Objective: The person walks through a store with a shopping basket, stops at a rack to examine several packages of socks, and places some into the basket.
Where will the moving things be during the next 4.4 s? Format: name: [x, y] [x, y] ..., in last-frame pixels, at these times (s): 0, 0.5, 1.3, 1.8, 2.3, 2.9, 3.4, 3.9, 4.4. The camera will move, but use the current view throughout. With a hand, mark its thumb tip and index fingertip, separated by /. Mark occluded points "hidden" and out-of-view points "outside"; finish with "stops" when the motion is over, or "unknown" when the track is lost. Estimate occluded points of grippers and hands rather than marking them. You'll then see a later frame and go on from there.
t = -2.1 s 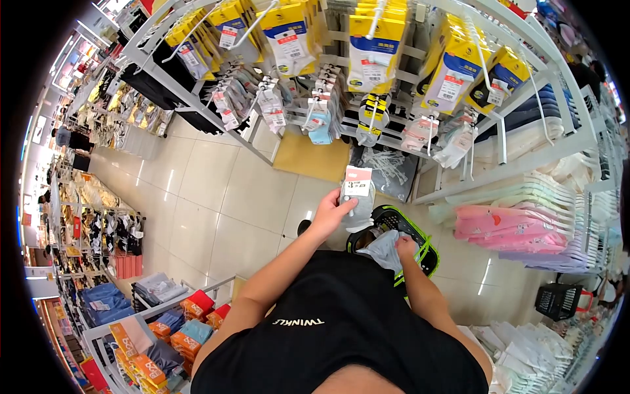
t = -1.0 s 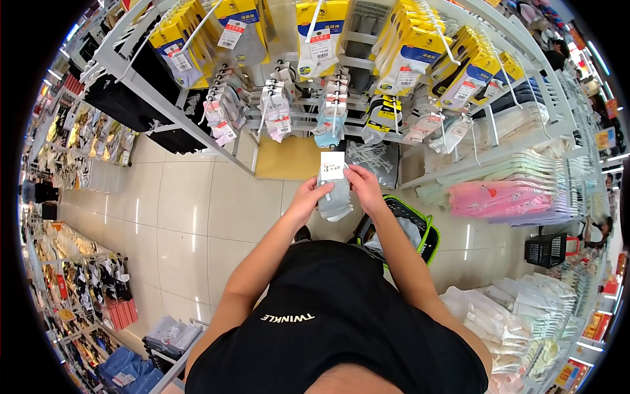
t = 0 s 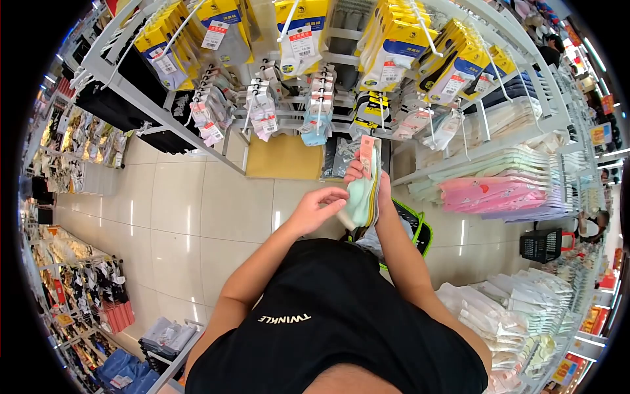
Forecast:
gray and pastel sock pack with pink label: [364, 187] [358, 181] [351, 160] [338, 143] [331, 135] [334, 123] [332, 139] [331, 132] [314, 127]
left hand: [343, 204]/[347, 197] [341, 203]/[346, 194] [321, 200]/[322, 192] [304, 204]/[306, 199] [299, 208]/[301, 202] [293, 214]/[294, 208] [293, 214]/[295, 208] [289, 214]/[291, 209] [280, 214]/[282, 209]
right hand: [370, 164]/[359, 155] [363, 156]/[351, 149] [355, 155]/[355, 148] [346, 136]/[347, 129] [334, 130]/[338, 121] [345, 122]/[346, 111] [334, 125]/[339, 115] [335, 123]/[340, 114] [321, 118]/[322, 114]

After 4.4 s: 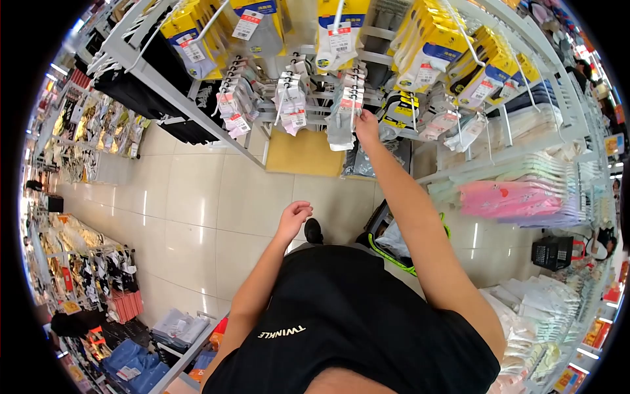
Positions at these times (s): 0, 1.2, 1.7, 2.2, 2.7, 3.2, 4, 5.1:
black shopping basket with green handles: [402, 234] [402, 234] [404, 236] [412, 230] [442, 246] [444, 243] [447, 237] [447, 236]
left hand: [309, 210]/[310, 205] [397, 234]/[395, 233] [402, 233]/[400, 232] [408, 217]/[405, 214] [407, 224]/[410, 223] [407, 227]/[410, 216] [403, 231]/[400, 214] [398, 222]/[407, 218]
right hand: [352, 115]/[352, 111] [427, 240]/[440, 244] [429, 241]/[434, 240] [441, 236]/[440, 242] [479, 258]/[480, 265] unknown

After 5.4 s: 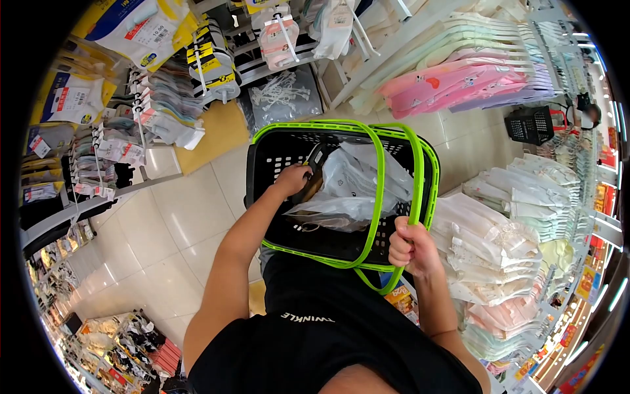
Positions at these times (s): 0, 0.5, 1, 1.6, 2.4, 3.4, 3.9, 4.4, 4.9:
black shopping basket with green handles: [342, 195] [331, 180] [308, 166] [295, 146] [283, 161] stops
white and gray no-show sock pack with yellow label: [312, 169] [318, 174] [285, 177] [193, 177] [207, 212] [165, 194] [162, 204] [230, 186] [232, 196]
left hand: [306, 179]/[311, 173] [309, 191]/[310, 174] [280, 220]/[269, 189] [205, 222]/[183, 193] [180, 236]/[207, 193] [198, 266]/[178, 208] [196, 274]/[169, 217] [245, 231]/[236, 205] [212, 216]/[213, 189]
right hand: [403, 226]/[412, 237] [368, 179]/[377, 189] [314, 155]/[315, 161] [294, 148]/[299, 150] [232, 173]/[192, 163] [158, 212]/[159, 148] [163, 231]/[160, 157] [237, 194]/[233, 172] [239, 201]/[235, 178]

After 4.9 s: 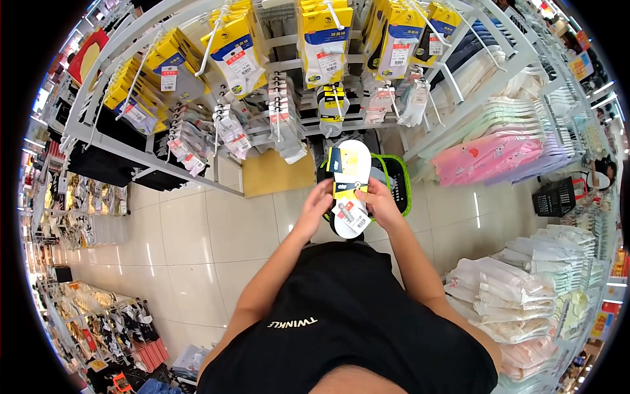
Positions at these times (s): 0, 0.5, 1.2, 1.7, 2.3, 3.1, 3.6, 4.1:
white and gray no-show sock pack with yellow label: [349, 189] [339, 194] [353, 175] [354, 148] [349, 132] [337, 127] [336, 126] [335, 119]
left hand: [333, 197]/[332, 183] [312, 161]/[315, 151] [313, 167]/[316, 161] [307, 194]/[310, 190] [273, 215]/[276, 211] unknown
right hand: [357, 192]/[354, 179] [348, 204]/[342, 188] [357, 183]/[356, 168] [358, 155]/[358, 145] [351, 139]/[351, 129] [338, 133]/[339, 124] [339, 136]/[340, 130] [383, 248]/[382, 252]

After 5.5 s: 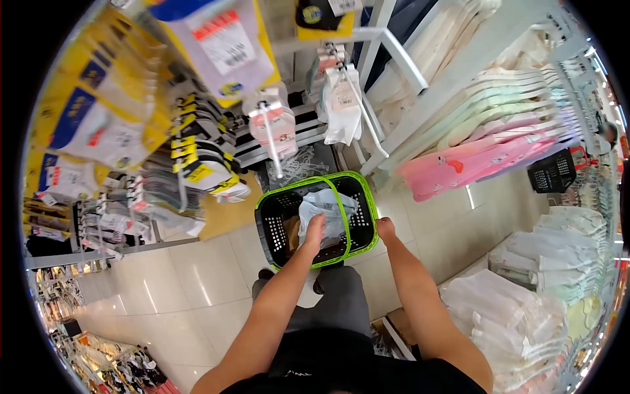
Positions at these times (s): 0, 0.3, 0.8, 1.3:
left hand: [322, 214]/[322, 215] [340, 220]/[341, 223] [345, 224]/[342, 227] [329, 240]/[336, 244]
right hand: [375, 219]/[381, 218] [373, 213]/[381, 215] [356, 216]/[357, 214] [323, 230]/[323, 233]

